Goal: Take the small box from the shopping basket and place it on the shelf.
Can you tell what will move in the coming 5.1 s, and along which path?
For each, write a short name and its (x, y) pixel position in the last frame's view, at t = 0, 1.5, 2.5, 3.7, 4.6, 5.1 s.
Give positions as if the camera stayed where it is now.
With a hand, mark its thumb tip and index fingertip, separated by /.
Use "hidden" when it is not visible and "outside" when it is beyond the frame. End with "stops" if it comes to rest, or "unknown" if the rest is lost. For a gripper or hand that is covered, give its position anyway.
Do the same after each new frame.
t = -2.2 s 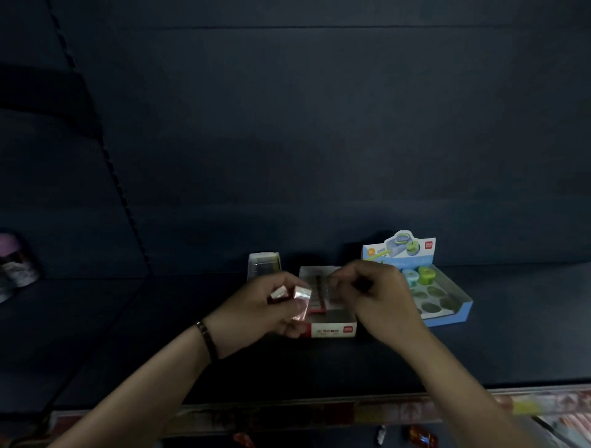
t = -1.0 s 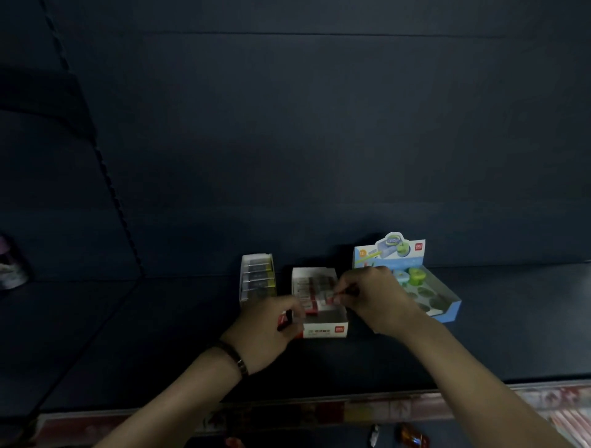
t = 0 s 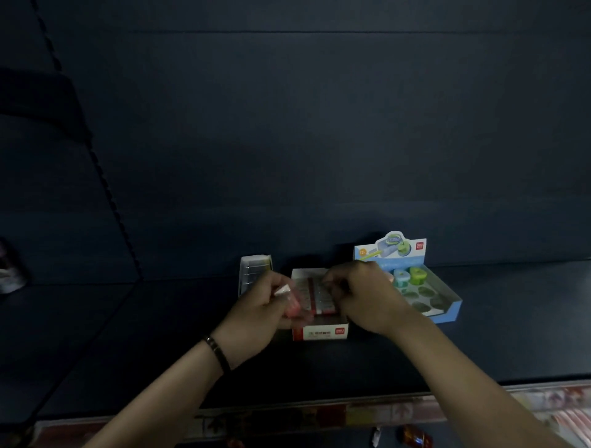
left hand: (289, 297)/(296, 290) (296, 325)/(302, 325) outside unknown
right hand: (337, 285)/(325, 290) (310, 310)/(308, 317) outside outside unknown

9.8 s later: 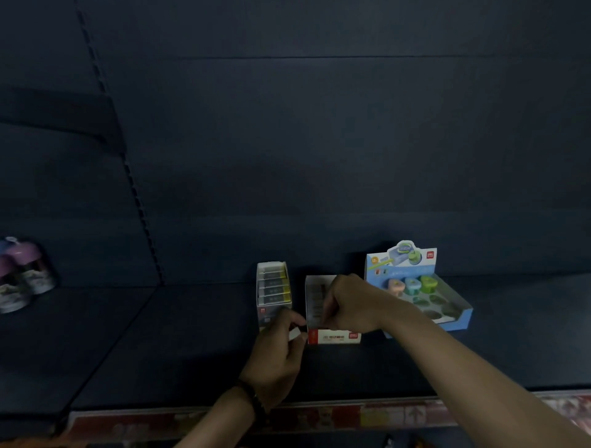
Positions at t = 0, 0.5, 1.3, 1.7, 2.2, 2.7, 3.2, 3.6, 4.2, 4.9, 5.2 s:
small red and white box: (295, 333) (302, 310) (335, 289) (342, 302) hidden hidden hidden hidden hidden hidden hidden
left hand: (304, 331)/(308, 324) (305, 315)/(312, 306) (331, 286)/(334, 264) (324, 310)/(323, 303) (316, 336)/(322, 328) (318, 336)/(319, 327) outside unknown
right hand: (332, 321)/(329, 328) (336, 294)/(318, 300) (356, 299)/(343, 272) (356, 304)/(351, 301) (351, 318)/(346, 325) (359, 310)/(351, 321) outside unknown

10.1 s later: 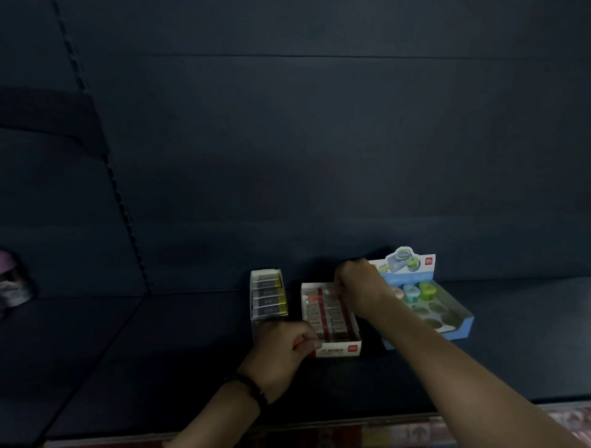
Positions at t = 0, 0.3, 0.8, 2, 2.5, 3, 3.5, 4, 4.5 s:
small red and white box: (299, 343) (302, 342) (294, 314) (322, 293) hidden hidden hidden hidden hidden
left hand: (321, 338)/(321, 343) (322, 339)/(323, 346) (297, 309)/(305, 302) (320, 341)/(323, 327) (319, 339)/(325, 336) (446, 430)/(444, 429) unknown
right hand: (343, 282)/(340, 283) (346, 291)/(341, 293) (344, 281)/(332, 278) (334, 295)/(329, 291) (332, 304)/(324, 306) (470, 388)/(448, 373) unknown

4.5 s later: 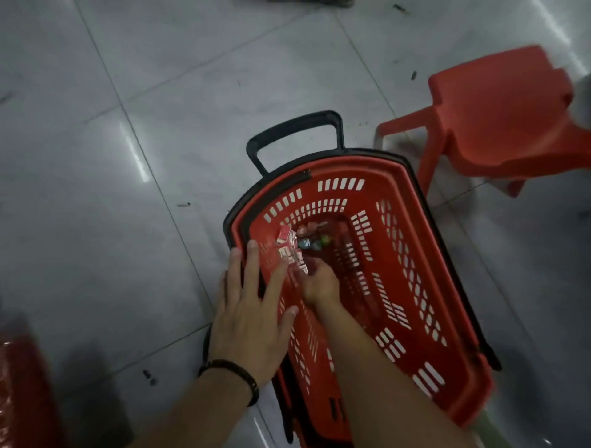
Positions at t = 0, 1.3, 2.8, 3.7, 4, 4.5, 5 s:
left hand: (293, 302)/(280, 253) (273, 303)/(280, 257) unknown
right hand: (293, 267)/(300, 263) (280, 251)/(281, 258) unknown

